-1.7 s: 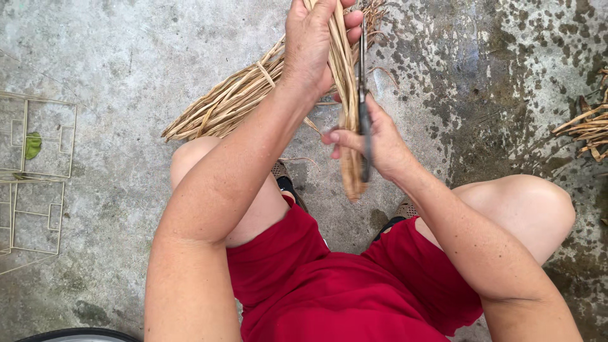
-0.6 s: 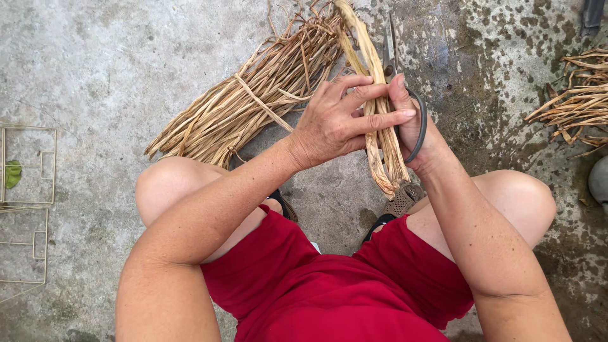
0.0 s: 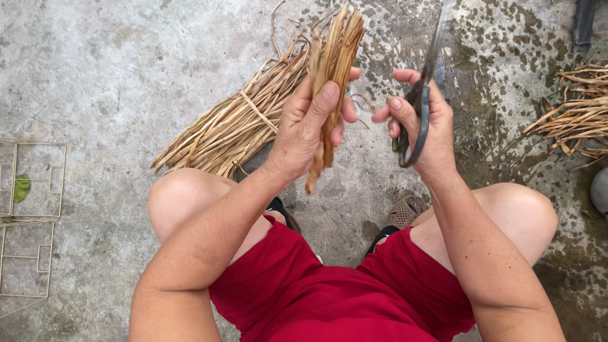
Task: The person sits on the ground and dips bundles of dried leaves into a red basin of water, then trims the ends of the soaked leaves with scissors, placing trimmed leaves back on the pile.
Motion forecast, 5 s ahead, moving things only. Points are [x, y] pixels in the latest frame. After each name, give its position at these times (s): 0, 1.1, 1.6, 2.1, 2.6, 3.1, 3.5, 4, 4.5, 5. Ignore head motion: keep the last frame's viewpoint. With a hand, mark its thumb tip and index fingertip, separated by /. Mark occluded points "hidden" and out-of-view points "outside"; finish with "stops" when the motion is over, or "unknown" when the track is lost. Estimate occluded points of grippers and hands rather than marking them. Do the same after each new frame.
black-handled scissors: [422, 90] [397, 106] [375, 117] [373, 121] [373, 125] [370, 125] [369, 127] [396, 113] [418, 116] [437, 102]
small bunch of dried leaves: [330, 95] [333, 129] [336, 133] [333, 135] [328, 133] [332, 136] [331, 137] [335, 139] stops
left hand: [335, 94]/[353, 76] [354, 115]/[356, 106] [352, 117]/[355, 108] [349, 118]/[351, 109] [343, 116]/[346, 108] [349, 121]/[345, 114] [348, 120]/[343, 113] [353, 125]/[352, 119] [364, 130]/[367, 118] [353, 125]/[356, 120]
right hand: [391, 96]/[395, 75] [365, 133]/[395, 76] [346, 150]/[377, 100] [346, 151]/[371, 107] [344, 156]/[370, 110] [341, 156]/[371, 113] [344, 153]/[364, 122] [360, 134]/[374, 108] [370, 131]/[397, 106] [391, 124]/[411, 91]

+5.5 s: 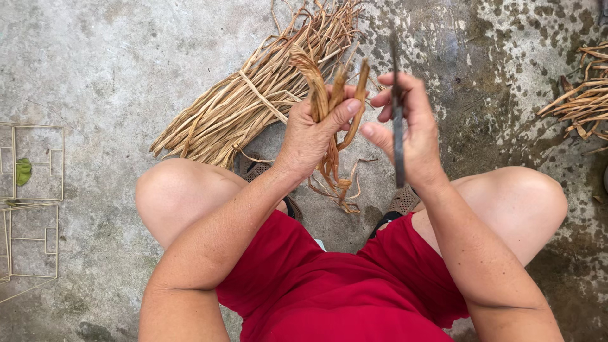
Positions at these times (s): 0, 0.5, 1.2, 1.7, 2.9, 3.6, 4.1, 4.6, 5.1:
black-handled scissors: [396, 105] [371, 111] [421, 98] [440, 82] [398, 107] [424, 83] [427, 91] [432, 93] [411, 109]
small bunch of dried leaves: [330, 122] [329, 121] [337, 129] [337, 129] [310, 112] [342, 127] [337, 129] [341, 132] [321, 120]
left hand: [353, 106]/[358, 96] [349, 105]/[351, 96] [359, 109]/[363, 95] [358, 116]/[365, 108] [335, 100]/[339, 97] [365, 120]/[364, 101] [358, 120]/[358, 109] [361, 126]/[364, 117] [341, 111]/[341, 102]
right hand: [356, 126]/[382, 79] [338, 140]/[367, 97] [372, 111]/[395, 85] [392, 100]/[409, 72] [374, 127]/[380, 101] [380, 107]/[397, 76] [385, 107]/[401, 80] [383, 111]/[400, 80] [381, 129]/[388, 92]

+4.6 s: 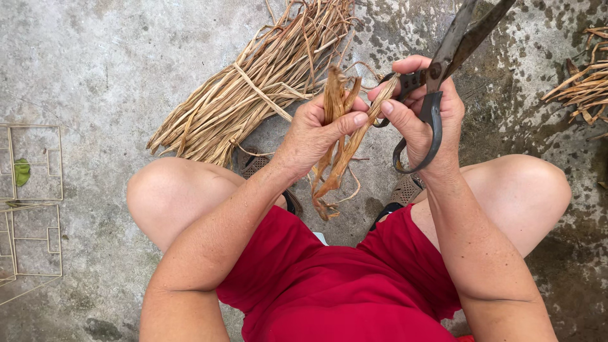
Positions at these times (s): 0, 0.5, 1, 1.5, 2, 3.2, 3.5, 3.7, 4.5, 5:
black-handled scissors: [434, 82] [412, 100] [389, 114] [382, 117] [382, 116] [368, 111] [365, 110] [365, 114] [382, 98] [428, 78]
small bunch of dried leaves: [340, 125] [319, 113] [312, 115] [310, 115] [312, 117] [323, 117] [324, 115] [322, 115] [331, 122] [349, 134]
left hand: [360, 118]/[364, 109] [340, 103]/[339, 93] [336, 105]/[335, 96] [332, 102]/[331, 93] [336, 114]/[334, 103] [335, 90]/[335, 83] [334, 89]/[334, 81] [333, 86]/[333, 78] [348, 100]/[351, 90] [378, 137]/[363, 112]
right hand: [383, 102]/[401, 69] [381, 122]/[388, 82] [370, 147]/[373, 115] [365, 146]/[369, 125] [364, 142]/[369, 122] [336, 143]/[364, 94] [332, 144]/[359, 96] [336, 142]/[357, 101] [351, 116]/[367, 91] [381, 101]/[400, 71]

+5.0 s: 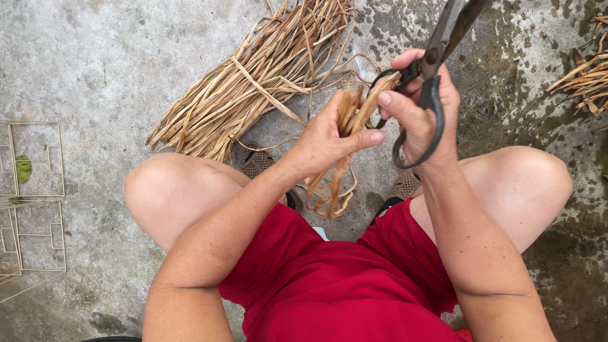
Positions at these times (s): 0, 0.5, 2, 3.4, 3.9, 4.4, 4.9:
black-handled scissors: [428, 70] [433, 76] [358, 112] [399, 103] [372, 110] [369, 116] [381, 85]
small bunch of dried leaves: [348, 128] [340, 127] [321, 123] [274, 150] [280, 136] [270, 120] [278, 82]
left hand: [378, 131]/[362, 106] [368, 120]/[368, 111] [341, 100]/[340, 101] [273, 107]/[271, 105] [277, 91]/[268, 89] [259, 74]/[243, 77] [260, 26]/[264, 31]
right hand: [380, 94]/[400, 63] [381, 98]/[402, 65] [340, 135]/[347, 111] [378, 120]/[386, 95] [379, 134]/[381, 100] [374, 139]/[377, 108] [365, 109]/[379, 86]

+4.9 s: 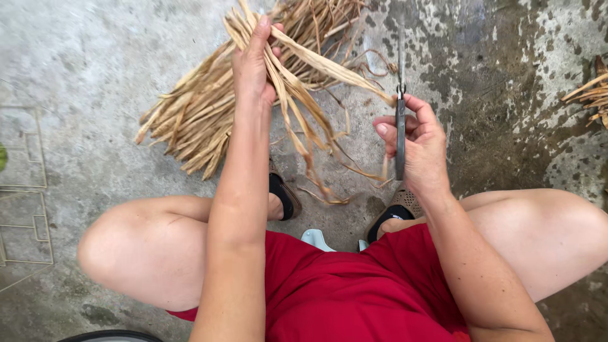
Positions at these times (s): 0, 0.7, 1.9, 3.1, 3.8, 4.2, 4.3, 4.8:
black-handled scissors: [400, 100] [484, 89] [426, 134] [427, 126] [414, 132] [414, 127] [460, 130] [432, 129]
small bunch of dried leaves: [283, 84] [266, 146] [343, 161] [346, 159] [325, 151] [390, 111] [446, 106] [370, 144]
left hand: [266, 20]/[270, 25] [295, 121]/[290, 120] [365, 143]/[360, 130] [371, 148]/[373, 134] [354, 138]/[354, 135] [338, 155]/[338, 129] [346, 143]/[359, 137] [291, 37]/[310, 31]
right hand: [381, 126]/[396, 99] [428, 107]/[467, 76] [384, 161]/[418, 111] [392, 159]/[407, 109] [370, 178]/[390, 113] [375, 135]/[398, 96] [416, 116]/[450, 79] [384, 166]/[404, 128]

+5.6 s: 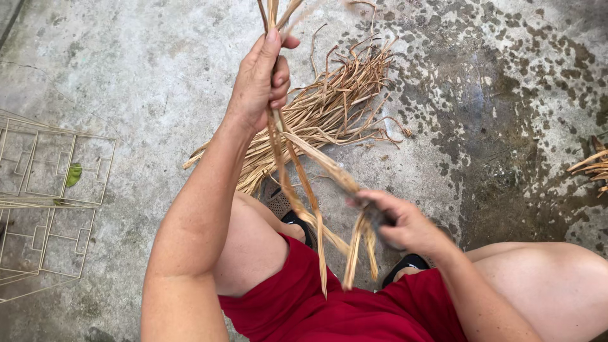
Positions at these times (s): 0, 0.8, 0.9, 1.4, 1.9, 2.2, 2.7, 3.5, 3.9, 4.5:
black-handled scissors: [380, 220] [383, 175] [389, 169] [407, 166] [389, 165] [385, 166] [421, 171] [403, 171] [413, 169] [413, 170]
small bunch of dried leaves: [282, 133] [319, 120] [328, 117] [340, 120] [350, 134] [345, 137] [321, 116] [324, 128] [326, 130] [317, 128]
left hand: [272, 35]/[296, 49] [335, 94]/[347, 107] [346, 103]/[356, 116] [351, 117]/[354, 126] [359, 145]/[366, 127] [362, 147]/[366, 132] [326, 119]/[333, 117] [338, 130]/[343, 139] [337, 134]/[346, 138] [326, 130]/[336, 134]
right hand: [381, 226]/[358, 192] [395, 191]/[368, 170] [398, 185]/[371, 168] [387, 193]/[408, 156] [375, 194]/[397, 153] [373, 192]/[394, 156] [403, 184]/[406, 160] [376, 196]/[396, 162] [388, 190]/[401, 166] [396, 182]/[398, 167]

